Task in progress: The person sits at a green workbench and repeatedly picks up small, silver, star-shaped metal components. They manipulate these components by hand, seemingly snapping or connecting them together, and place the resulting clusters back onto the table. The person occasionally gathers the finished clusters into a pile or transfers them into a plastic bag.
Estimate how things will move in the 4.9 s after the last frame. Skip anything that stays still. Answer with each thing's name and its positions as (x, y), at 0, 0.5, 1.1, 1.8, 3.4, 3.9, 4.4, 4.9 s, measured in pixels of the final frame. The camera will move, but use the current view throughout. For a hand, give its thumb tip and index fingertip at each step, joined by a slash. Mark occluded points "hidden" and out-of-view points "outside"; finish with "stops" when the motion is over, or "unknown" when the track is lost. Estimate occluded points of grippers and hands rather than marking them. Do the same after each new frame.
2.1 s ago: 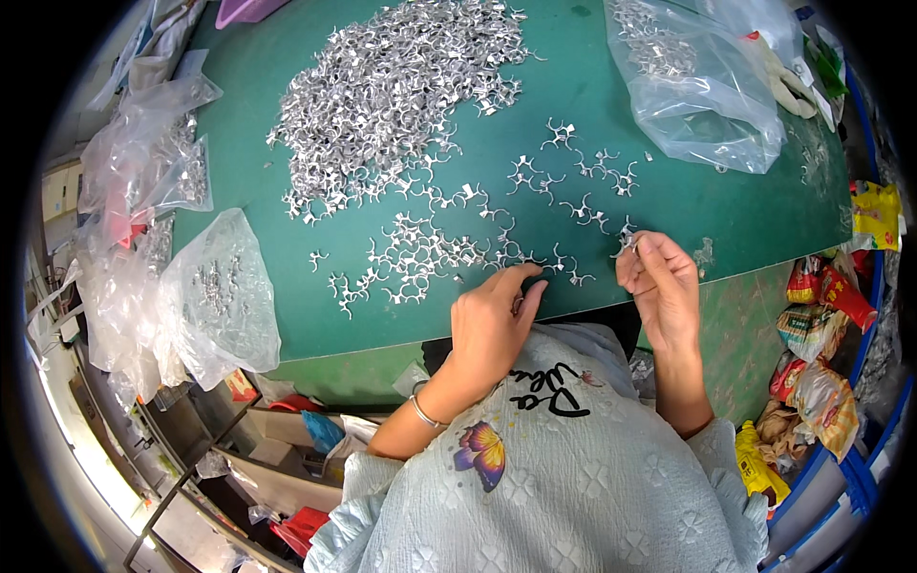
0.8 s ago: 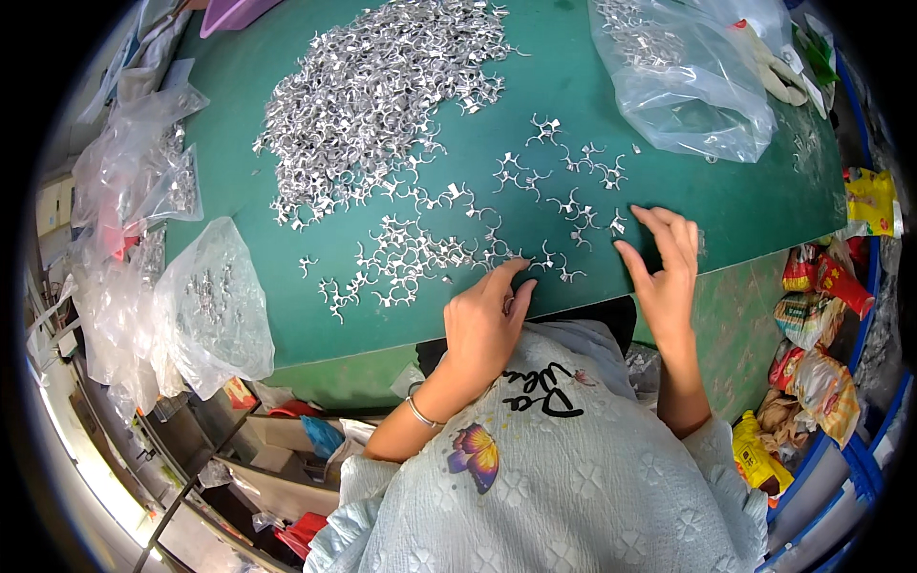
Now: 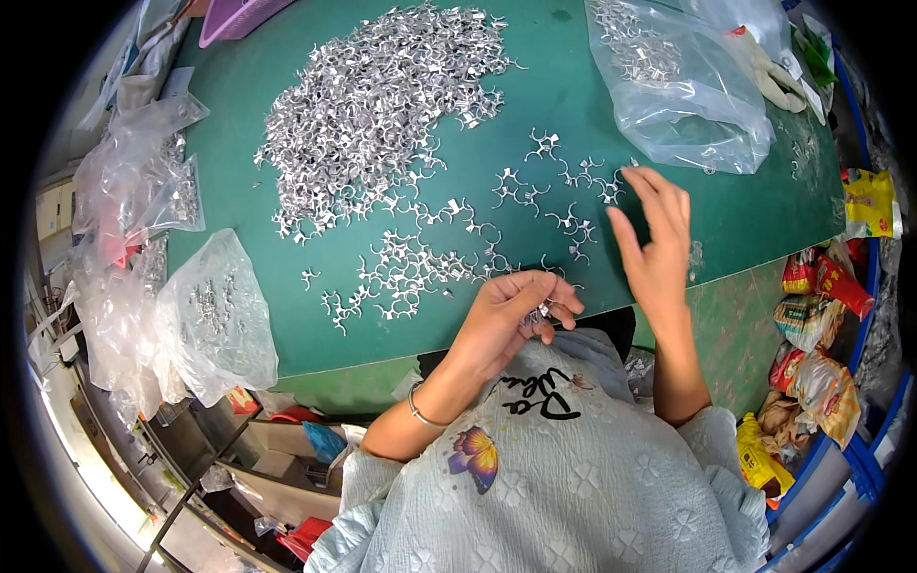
handful of silver metal clips: (539, 311) (507, 279) hidden hidden hidden hidden hidden hidden
left hand: (546, 269)/(567, 286) (539, 264)/(552, 272) (556, 192)/(545, 173) (542, 237)/(537, 210) (427, 305)/(417, 277) (418, 318)/(408, 293) (431, 338)/(419, 314) (424, 340)/(404, 311)
right hand: (613, 211)/(621, 184) (601, 195)/(603, 174) (603, 196)/(606, 185) (602, 200)/(598, 177) (481, 289)/(461, 249) (464, 311)/(450, 280) (480, 312)/(459, 285) (467, 317)/(447, 292)

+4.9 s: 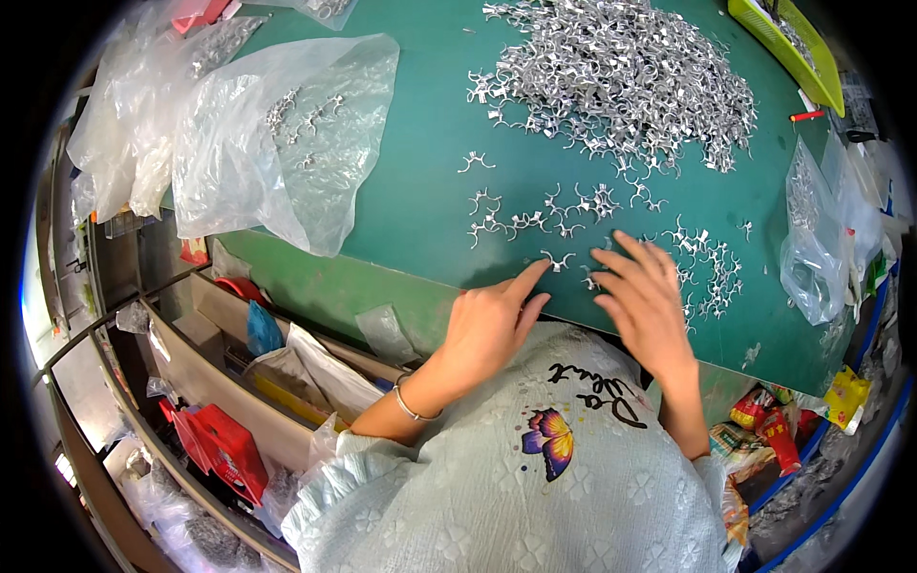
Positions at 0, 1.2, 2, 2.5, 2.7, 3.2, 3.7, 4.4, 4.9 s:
handful of silver metal clips: hidden hidden hidden hidden (524, 277) hidden hidden (480, 288) (476, 272)
left hand: (541, 299)/(543, 261) (557, 283)/(559, 247) (555, 282)/(558, 244) (565, 284)/(558, 232) (544, 270)/(526, 219) (517, 271)/(502, 227) (503, 269)/(494, 228) (493, 274)/(484, 238) (491, 258)/(474, 215)
right hand: (599, 302)/(600, 270) (646, 253)/(655, 233) (660, 259)/(669, 249) (617, 258)/(628, 219) (578, 272)/(580, 233) (574, 265)/(579, 225) (586, 262)/(588, 229) (519, 281)/(510, 237) (514, 256)/(505, 208)

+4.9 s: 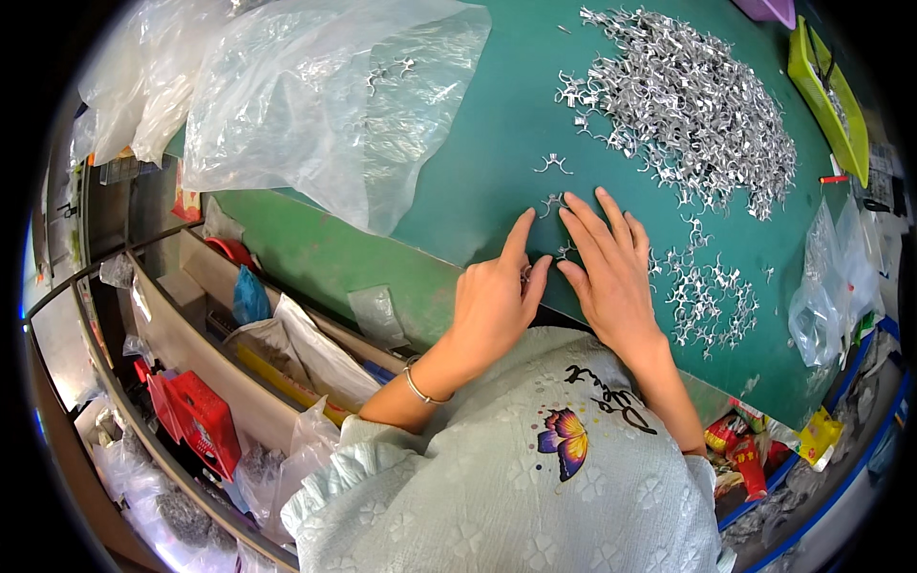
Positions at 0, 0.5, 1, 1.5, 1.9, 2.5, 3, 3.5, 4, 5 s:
handful of silver metal clips: (526, 275) (528, 231) (540, 240) (553, 248) hidden hidden hidden (634, 320) (648, 338) (719, 344)
silver metal clip: (553, 162) (553, 162) (588, 232) hidden hidden hidden hidden hidden hidden hidden
left hand: (542, 262)/(532, 216) (548, 218)/(526, 175) (564, 265)/(572, 233) (576, 240)/(578, 216) (643, 262)/(657, 231) (652, 274)/(662, 246) (649, 279)/(656, 256) (653, 311)/(667, 293) (670, 296)/(683, 311) (740, 362)/(766, 332)
right hand: (564, 264)/(566, 215) (574, 231)/(576, 183) (587, 298)/(595, 254) (667, 275)/(693, 235) (684, 307)/(704, 275) (737, 318)/(757, 291) (721, 312)/(741, 281) (710, 353)/(739, 318) (742, 368)/(748, 352) (740, 323)/(734, 320)

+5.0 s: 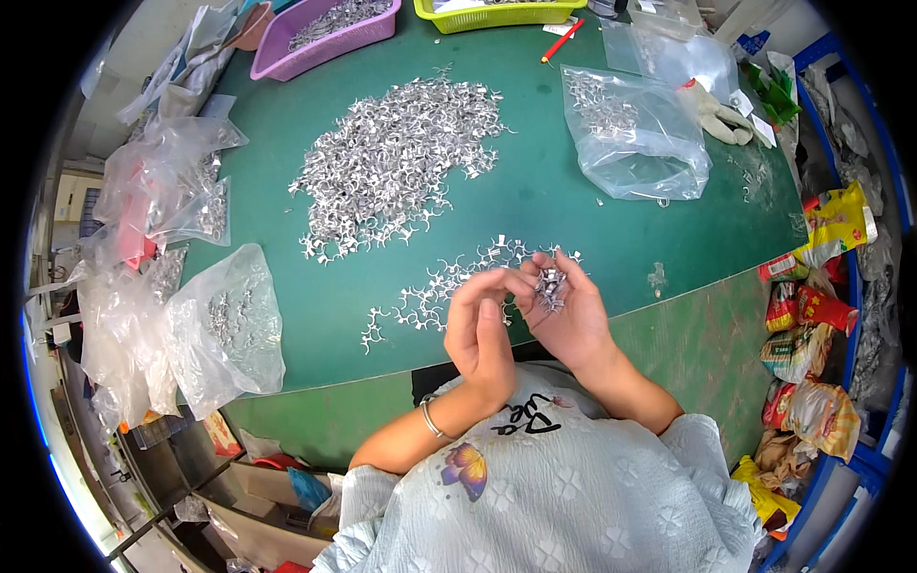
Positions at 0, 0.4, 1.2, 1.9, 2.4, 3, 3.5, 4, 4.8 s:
handful of silver metal clips: (552, 288) (541, 280) (488, 282) (537, 285) (646, 176) hidden hidden hidden hidden
bunch of silver metal clips: hidden hidden hidden hidden hidden (569, 271) (557, 281) (592, 253) (620, 255)
left hand: (488, 304)/(495, 257) (491, 269)/(516, 249) (463, 262)/(491, 246) (519, 307)/(520, 249) (482, 287)/(502, 271) (526, 321)/(528, 287) (517, 346)/(526, 328) (526, 323)/(532, 301) (527, 269)/(529, 257)
right hand: (560, 252)/(540, 259) (558, 244)/(526, 243) (505, 288)/(480, 275) (537, 246)/(517, 244) (654, 153)/(644, 143) (581, 311)/(581, 237) (558, 303)/(558, 259) (587, 262)/(595, 239) (617, 256)/(616, 245)

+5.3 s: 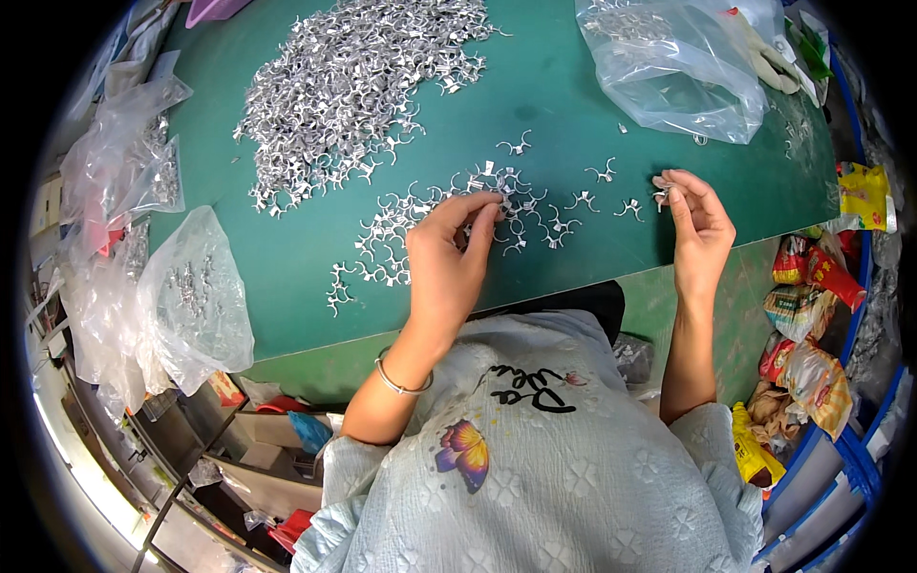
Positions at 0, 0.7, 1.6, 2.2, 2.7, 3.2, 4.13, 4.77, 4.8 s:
left hand: (486, 209)/(493, 197) (483, 236)/(494, 215) (504, 277)/(512, 242) (476, 269)/(469, 237) (440, 268)/(432, 241) (451, 277)/(454, 252) (426, 283)/(409, 257) (428, 288)/(392, 258) (428, 288)/(390, 258)
right hand: (671, 188)/(666, 174) (584, 219)/(576, 193) (562, 225)/(556, 210) (566, 231)/(563, 201) (537, 225)/(524, 190) (532, 233)/(522, 199) (497, 247)/(486, 214) (481, 239)/(468, 211) (473, 240)/(457, 210)

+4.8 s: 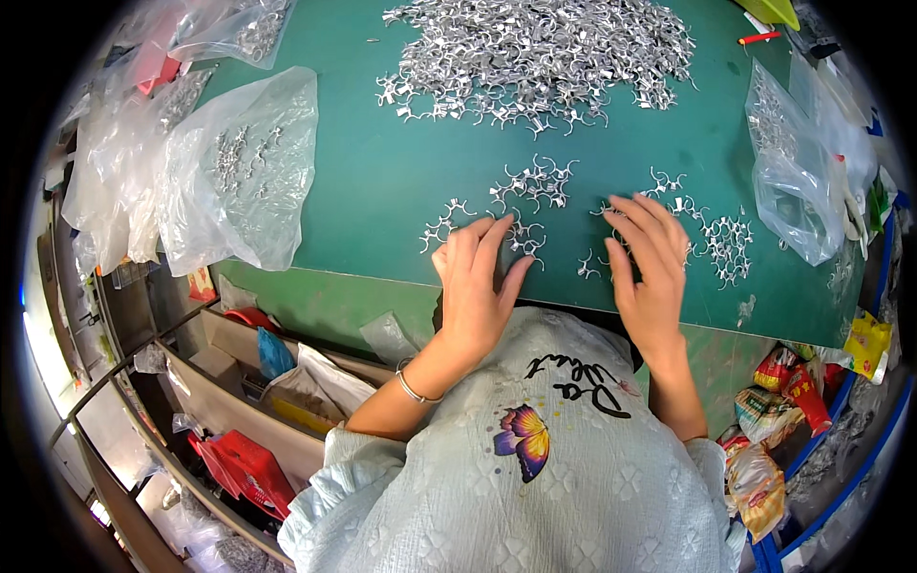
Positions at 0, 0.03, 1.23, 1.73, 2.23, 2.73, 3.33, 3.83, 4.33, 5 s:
left hand: (523, 264)/(510, 220) (523, 263)/(509, 219) (471, 236)/(450, 187) (463, 236)/(451, 187) (469, 235)/(460, 195) (460, 247)/(442, 210) (457, 253)/(446, 240) (528, 257)/(499, 202) (589, 232)/(598, 198) (643, 297)/(662, 312)
right hand: (608, 243)/(611, 214) (601, 241)/(603, 208) (599, 275)/(597, 245) (583, 254)/(589, 211) (555, 270)/(560, 216) (548, 251)/(558, 197) (600, 252)/(602, 219) (721, 274)/(758, 243) (693, 269)/(726, 226) (663, 305)/(699, 265)

